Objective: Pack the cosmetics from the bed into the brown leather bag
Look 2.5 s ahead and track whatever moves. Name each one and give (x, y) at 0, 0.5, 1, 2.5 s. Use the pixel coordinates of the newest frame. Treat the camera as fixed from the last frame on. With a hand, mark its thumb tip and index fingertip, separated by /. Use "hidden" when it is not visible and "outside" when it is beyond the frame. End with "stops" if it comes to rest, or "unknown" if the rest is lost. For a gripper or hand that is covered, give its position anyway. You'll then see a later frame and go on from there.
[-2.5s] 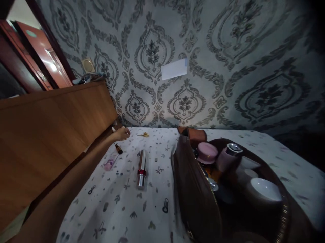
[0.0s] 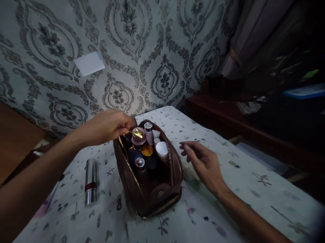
slim gold cosmetic tube: (141, 129) (144, 115) (132, 137) hidden
right hand: (181, 144)/(177, 145) (146, 117)/(142, 109) (136, 140)/(133, 141) unknown

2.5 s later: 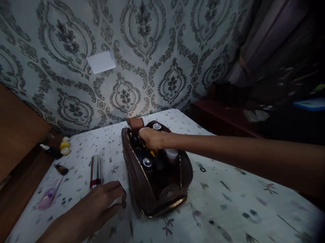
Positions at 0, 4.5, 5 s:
small jar with bright yellow lid: (65, 145) (65, 145) (71, 160)
small jar with cream lid: (66, 151) (75, 178) (75, 178)
left hand: (121, 203)/(126, 205) (77, 175)/(77, 169) (80, 162)/(79, 155)

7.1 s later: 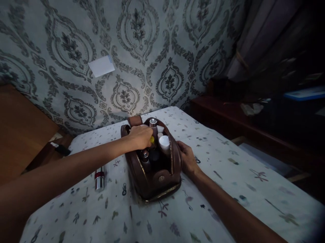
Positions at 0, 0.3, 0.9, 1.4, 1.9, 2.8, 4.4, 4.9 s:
small jar with cream lid: (101, 148) (101, 148) (101, 148) (101, 148) (108, 150) (142, 145) (137, 146) (137, 146)
left hand: (149, 145)/(148, 138) (151, 143)/(148, 138) (104, 119)/(105, 120) (104, 148)/(102, 146) (110, 152)/(110, 147) (139, 147)/(142, 142) (78, 178)/(80, 165) (80, 175)/(78, 164)

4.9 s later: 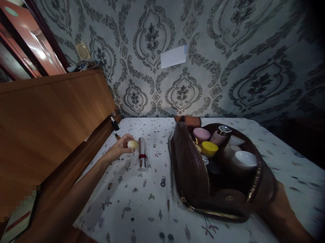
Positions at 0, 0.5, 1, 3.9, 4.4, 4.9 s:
small jar with cream lid: (133, 145) (157, 148) (230, 136) (215, 161) stops
silver bottle with red band: (143, 153) (143, 153) (143, 153) (145, 147) (172, 151) (241, 161)
left hand: (136, 151)/(133, 141) (158, 152)/(160, 141) (243, 150)/(238, 136) (142, 151)/(138, 149) unknown

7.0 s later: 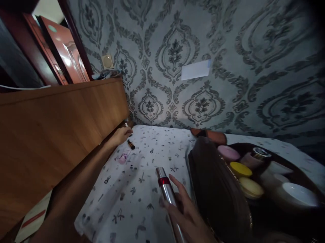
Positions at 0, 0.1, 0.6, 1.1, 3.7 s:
silver bottle with red band: (169, 197) (168, 185) (168, 182) (171, 188) (171, 188)
left hand: (130, 134)/(133, 135) (128, 139)/(131, 139) (130, 145)/(130, 146) unknown
right hand: (166, 195)/(169, 176) (164, 190)/(163, 172) (170, 209)/(163, 188) outside outside

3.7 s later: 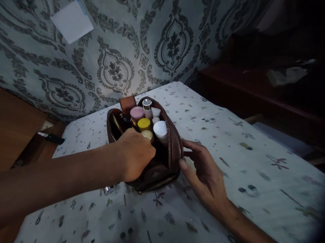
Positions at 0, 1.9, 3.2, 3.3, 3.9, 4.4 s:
dark green dropper bottle: (53, 138) (53, 138) (56, 118) (66, 113) (152, 144) (157, 151)
left hand: (138, 165)/(139, 167) (87, 177)/(90, 181) (52, 120)/(49, 113) (57, 115)/(53, 101) (151, 154)/(156, 141) (157, 154)/(159, 154)

